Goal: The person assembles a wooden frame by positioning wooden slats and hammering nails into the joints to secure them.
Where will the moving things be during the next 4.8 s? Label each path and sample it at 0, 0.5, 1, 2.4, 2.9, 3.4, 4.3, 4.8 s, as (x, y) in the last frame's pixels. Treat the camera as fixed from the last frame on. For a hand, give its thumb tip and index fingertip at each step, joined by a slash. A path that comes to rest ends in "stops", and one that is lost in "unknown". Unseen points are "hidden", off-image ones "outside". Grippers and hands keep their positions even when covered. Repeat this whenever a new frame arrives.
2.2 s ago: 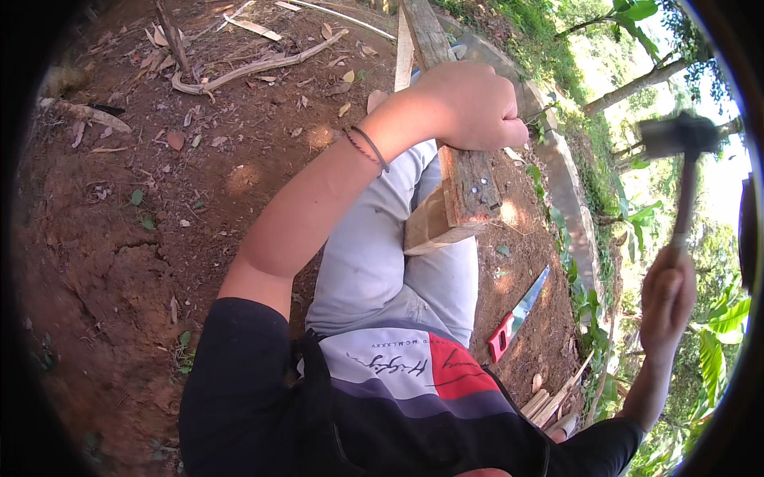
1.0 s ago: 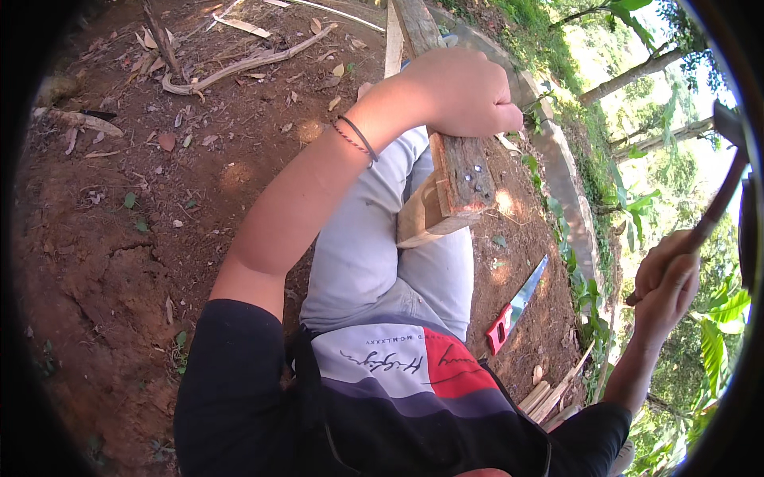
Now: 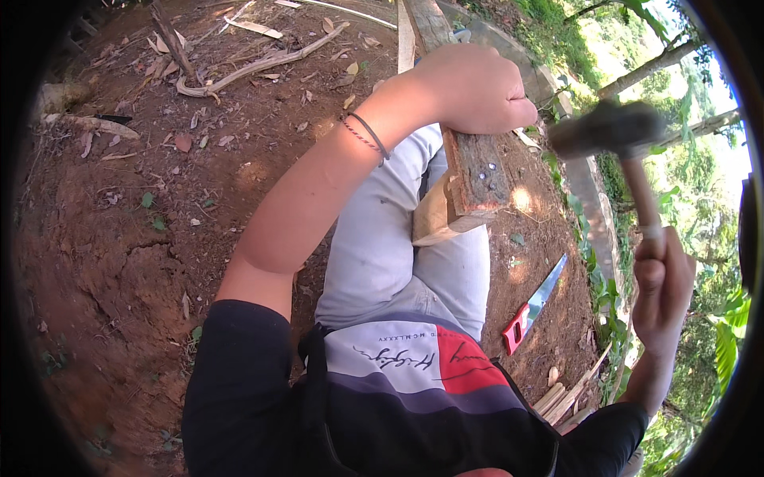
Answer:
rectangular wooden frame: (474, 167) (412, 156) (287, 122) (309, 90) (381, 105) (380, 97) (458, 111) (457, 114)
wooden-handled hammer: (639, 191) (581, 211) (496, 264) (499, 255) stops
left hand: (517, 110)/(481, 112) (468, 74)/(462, 52) (332, 53)/(312, 60) (344, 147)/(322, 106) (408, 154)/(398, 146) (409, 140)/(393, 121) (404, 155)/(403, 144) (403, 151)/(411, 157)
right hand: (641, 266)/(638, 273) (575, 237)/(569, 244) (512, 243)/(515, 240) (438, 158)/(435, 158) (440, 160)/(438, 159) (432, 142)/(427, 137) (449, 105)/(433, 115) (448, 112)/(434, 117)

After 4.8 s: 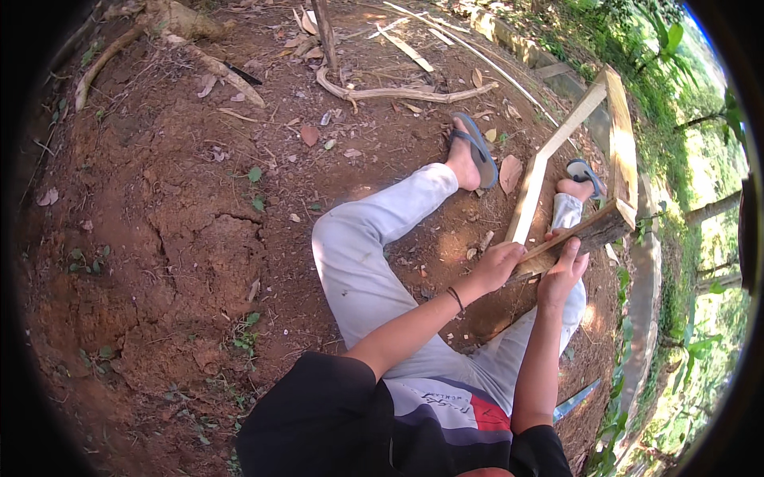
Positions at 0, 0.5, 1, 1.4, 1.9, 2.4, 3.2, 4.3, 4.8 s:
rectangular wooden frame: (579, 236) (582, 235) (577, 235) (577, 235) (565, 231) (519, 201) (528, 227) (529, 232) (525, 232)
left hand: (520, 247)/(523, 253) (520, 247)/(521, 255) (517, 248)/(516, 258) (517, 247)/(515, 257) (508, 246)/(509, 255) (506, 200)/(517, 183) (545, 211)/(540, 208) (543, 215)/(542, 205) (545, 207)/(541, 208)
right hand: (576, 238)/(561, 233) (568, 235)/(561, 231) (551, 236)/(557, 231) (549, 235)/(558, 231) (539, 244)/(552, 232) (494, 286)/(529, 239) (523, 371)/(534, 361) (506, 378)/(527, 360) (530, 464)/(539, 474)

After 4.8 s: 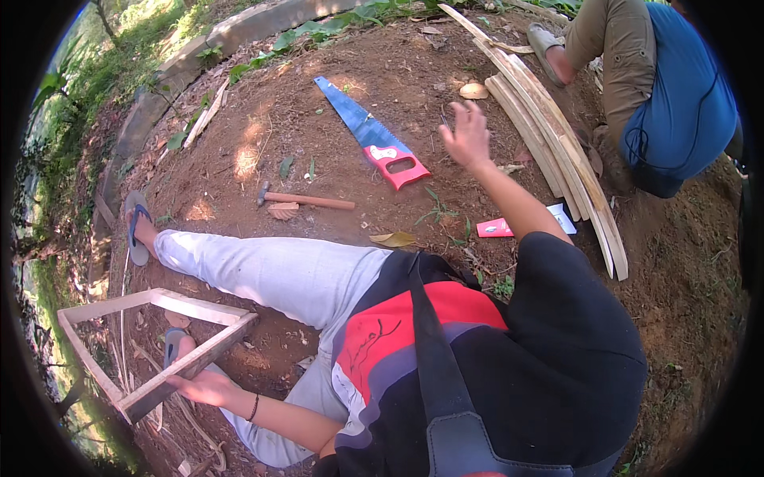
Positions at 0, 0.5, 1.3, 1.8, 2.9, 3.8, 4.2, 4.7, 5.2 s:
rectangular wooden frame: (195, 364) (192, 364) (192, 357) (194, 364) (221, 344) (198, 368) (172, 365) (165, 362) (171, 373)
short wooden offcut: hidden (580, 168) (572, 121) (572, 121) (572, 121) (572, 121) hidden hidden hidden
left hand: (168, 381)/(173, 351) (160, 379)/(170, 348) (170, 373)/(166, 352) (174, 380)/(166, 362) (193, 375)/(186, 366) (186, 385)/(188, 355) (190, 368)/(183, 341) (189, 364)/(185, 347) (193, 373)/(186, 350)
right hand: (447, 130)/(458, 108) (579, 179)/(588, 175) (531, 133)/(534, 130) (396, 225)/(399, 206) (403, 223)/(400, 201) (354, 227)/(356, 225) (294, 288)/(285, 268) (278, 334)/(261, 326) (234, 285)/(225, 267)

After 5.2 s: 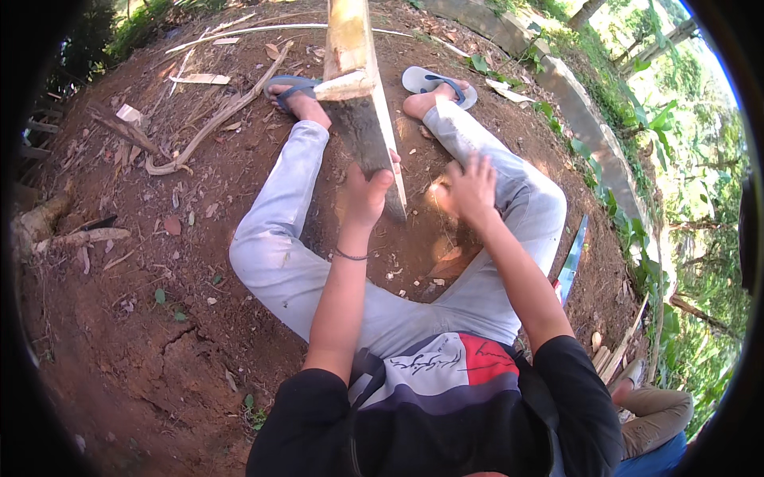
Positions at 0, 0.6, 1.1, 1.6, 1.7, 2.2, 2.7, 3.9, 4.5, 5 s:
rectangular wooden frame: (364, 131) (428, 119) (398, 127) (313, 190) (310, 197) (327, 174) (395, 124) (469, 139) (486, 207) (479, 254)
left hand: (392, 175)/(398, 155) (428, 176)/(428, 160) (403, 174)/(411, 159) (265, 175)/(274, 161) (266, 173)/(272, 176) (338, 169)/(324, 156) (426, 172)/(422, 153) (455, 197)/(454, 169) (465, 222)/(456, 204) (351, 163)/(341, 165)
right hand: (447, 195)/(455, 179) (586, 195)/(600, 184) (418, 286)/(415, 266) (413, 278)/(415, 265) (412, 278)/(415, 268) (416, 271)/(416, 260) (460, 161)/(437, 149) (518, 128)/(470, 105) (486, 65)/(484, 56) (615, 217)/(573, 174)

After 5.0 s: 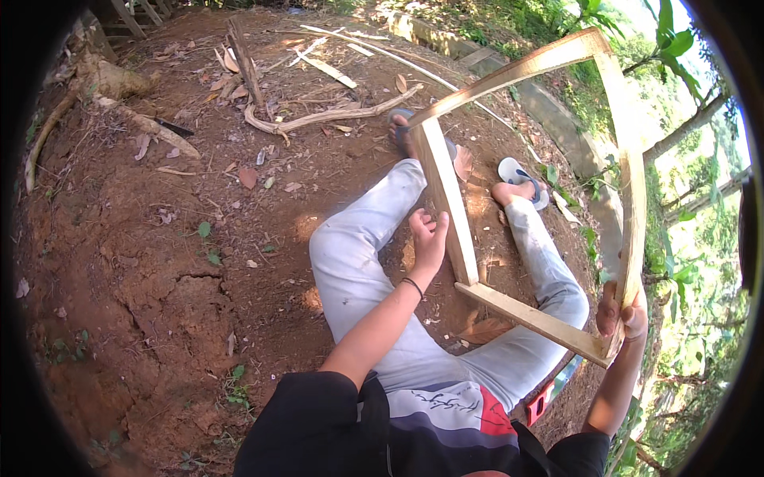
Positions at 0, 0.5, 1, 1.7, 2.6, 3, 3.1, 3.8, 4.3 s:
rectangular wooden frame: (531, 320) (529, 341) (503, 330) (516, 332) (393, 199) (434, 203) (460, 214) (554, 310) (540, 293)
left hand: (442, 214)/(426, 212) (453, 223)/(460, 227) (430, 210)/(437, 225) (425, 219)/(433, 229) (400, 207)/(451, 205) (433, 216)/(471, 230) (443, 218)/(472, 228) (435, 213)/(453, 222) (441, 218)/(462, 229)
right hand: (633, 312)/(611, 282) (606, 352)/(609, 313) (607, 303)/(604, 288) (614, 295)/(611, 280) (597, 105)/(575, 8) (618, 362)/(647, 259) (592, 395)/(609, 296) (543, 286)/(544, 255) (501, 255)/(511, 235)

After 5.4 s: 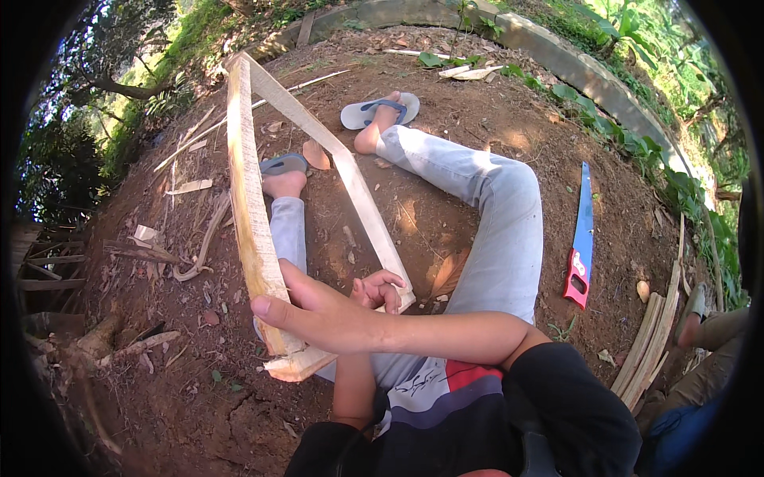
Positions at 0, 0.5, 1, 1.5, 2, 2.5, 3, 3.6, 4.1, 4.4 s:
rectangular wooden frame: (370, 221) (370, 221) (375, 215) (378, 213) (397, 226) (414, 237) (412, 234) (379, 223) (362, 261) (355, 262)
wooden-handled hammer: (539, 269) (539, 269) (539, 269) (539, 269) (539, 269) (539, 269) (539, 269) (548, 230) (553, 197) (567, 150)
left hand: (350, 276)/(402, 286) (357, 284)/(397, 288) (361, 285)/(398, 288) (368, 285)/(401, 290) (344, 278)/(380, 291) (365, 273)/(391, 283) (366, 275)/(393, 283) (372, 278)/(398, 282) (372, 286)/(394, 279) (343, 279)/(392, 287)
right hand: (256, 300)/(254, 284) (418, 251)/(428, 235) (404, 251)/(410, 240) (403, 259)/(408, 252) (406, 260)/(406, 249) (630, 337)/(630, 339) (599, 318)/(609, 315) (528, 268)/(532, 256) (570, 228)/(574, 234) (557, 197)/(549, 198)

